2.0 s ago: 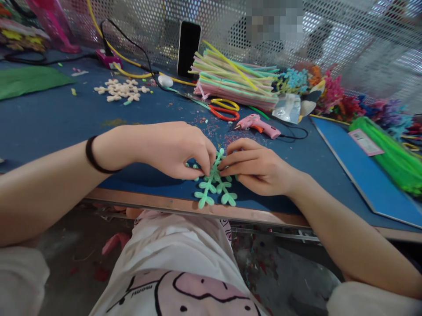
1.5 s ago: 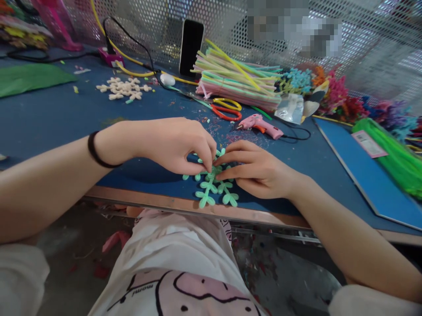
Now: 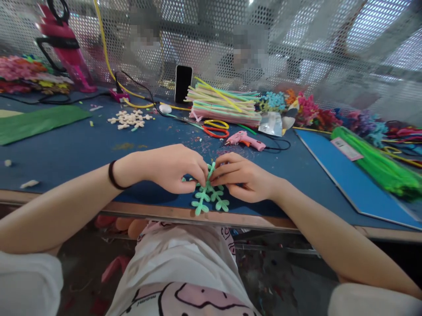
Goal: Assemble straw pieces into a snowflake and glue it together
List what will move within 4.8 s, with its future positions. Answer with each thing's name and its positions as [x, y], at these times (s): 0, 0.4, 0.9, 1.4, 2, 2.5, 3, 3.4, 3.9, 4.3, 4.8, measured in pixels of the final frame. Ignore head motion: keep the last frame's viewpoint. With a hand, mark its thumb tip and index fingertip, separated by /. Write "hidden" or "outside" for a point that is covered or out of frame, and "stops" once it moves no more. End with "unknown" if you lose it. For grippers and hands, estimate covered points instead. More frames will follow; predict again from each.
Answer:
left hand: [191, 181]/[203, 193] [193, 182]/[202, 193] [192, 180]/[202, 191] [190, 171]/[190, 179] [191, 167]/[186, 171] [190, 161]/[183, 164] [189, 161]/[182, 165] [186, 157]/[181, 161] [187, 158]/[181, 161] [188, 159]/[195, 162] [194, 175]/[202, 179]
right hand: [227, 185]/[211, 191] [225, 188]/[210, 193] [229, 182]/[214, 187] [223, 182]/[207, 188] [224, 182]/[204, 185] [221, 184]/[205, 190] [221, 181]/[203, 187] [222, 186]/[202, 185] [220, 187]/[203, 186] [227, 170]/[206, 168] [220, 166]/[210, 162]

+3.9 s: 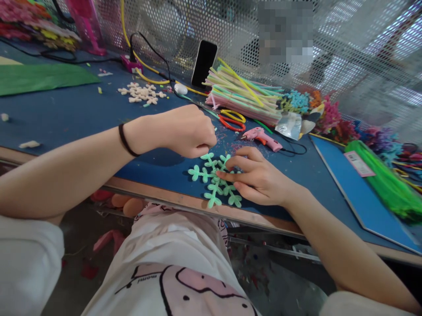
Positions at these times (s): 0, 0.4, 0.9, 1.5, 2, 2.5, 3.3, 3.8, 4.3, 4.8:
left hand: [204, 145]/[196, 147] [204, 146]/[210, 151] [209, 165]/[215, 170] [208, 165]/[216, 170] [209, 159]/[217, 171] [212, 174]/[216, 183] [212, 172]/[215, 181] [208, 167]/[214, 181] [205, 166]/[214, 180] [206, 169]/[216, 185]
right hand: [235, 182]/[216, 178] [248, 165]/[225, 160] [235, 159]/[225, 154] [233, 167]/[223, 157] [236, 181]/[234, 180] [229, 185]/[227, 181] [229, 183]/[225, 182] [229, 182]/[224, 179] stops

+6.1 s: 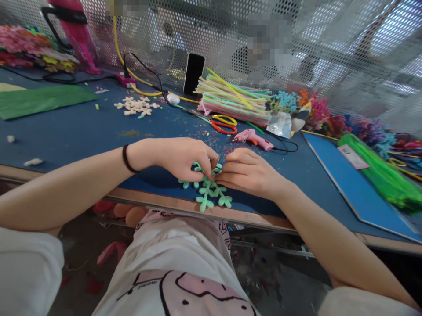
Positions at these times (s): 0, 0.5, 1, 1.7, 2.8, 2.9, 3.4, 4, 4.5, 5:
left hand: [199, 173]/[212, 188] [202, 173]/[211, 184] [208, 179]/[208, 171] [210, 177]/[202, 174] [206, 174]/[207, 170] [206, 177]/[209, 167] [192, 163]/[204, 153] [192, 160]/[202, 156] [207, 158]/[209, 143] [204, 174]/[207, 172]
right hand: [220, 181]/[218, 178] [219, 180]/[219, 178] [218, 180]/[217, 177] [218, 180]/[216, 177] [220, 177]/[217, 176] [220, 177]/[216, 176] [231, 179]/[221, 170] [230, 174]/[225, 174] [231, 169]/[229, 169] [229, 170]/[224, 172]

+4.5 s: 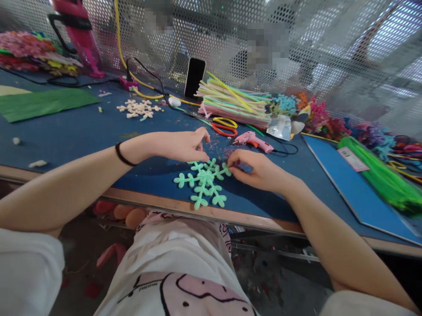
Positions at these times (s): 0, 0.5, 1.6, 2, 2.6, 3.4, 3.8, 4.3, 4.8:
left hand: [208, 160]/[210, 145] [205, 176]/[208, 174] [215, 152]/[214, 149] [212, 173]/[218, 159] [206, 177]/[220, 161] [204, 180]/[216, 167] [203, 179]/[216, 169] [203, 180]/[210, 177] [203, 174]/[206, 174]
right hand: [231, 171]/[229, 171] [229, 172]/[225, 174] [223, 175]/[222, 176] [223, 175]/[222, 176] [224, 176]/[222, 177] [222, 179]/[220, 179] [224, 221]/[218, 197] [224, 206]/[221, 195] [226, 179]/[222, 178]

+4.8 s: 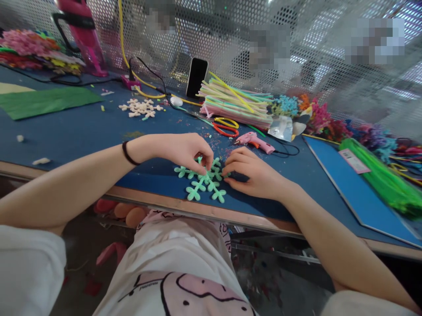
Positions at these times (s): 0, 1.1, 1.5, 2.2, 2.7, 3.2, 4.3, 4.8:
mint green pipe-cleaner snowflake: [206, 176] [209, 177] [216, 173] [216, 173] [218, 171] [220, 167] [227, 128] [231, 144]
left hand: [204, 173]/[207, 174] [203, 175]/[209, 178] [210, 173]/[213, 171] [211, 173]/[207, 169] [212, 171]/[205, 170] [209, 165]/[213, 166] [228, 132]/[217, 140] [235, 156]/[222, 153]
right hand: [227, 179]/[223, 178] [224, 185]/[223, 182] [221, 179]/[221, 175] [222, 177]/[221, 174] [223, 181]/[220, 170] [225, 169]/[222, 161] [300, 132]/[281, 117] [234, 150]/[233, 150]

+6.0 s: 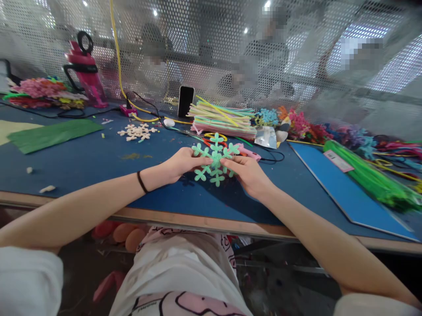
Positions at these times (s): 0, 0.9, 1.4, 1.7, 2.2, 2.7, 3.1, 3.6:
mint green pipe-cleaner snowflake: [216, 159] [215, 168] [214, 171] [214, 171] [215, 164] stops
left hand: [218, 164]/[205, 165] [215, 173]/[212, 159] [218, 176]/[212, 165] [218, 174]/[212, 163] [218, 168]/[210, 171] [216, 171]/[208, 171] [219, 176]/[209, 173] [218, 171]/[207, 173]
right hand: [220, 160]/[221, 164] [216, 167]/[217, 171] [215, 172]/[217, 174] [214, 171]/[217, 174] [217, 166]/[218, 168] [216, 167]/[221, 171] [215, 168]/[222, 174] [215, 169]/[221, 174]

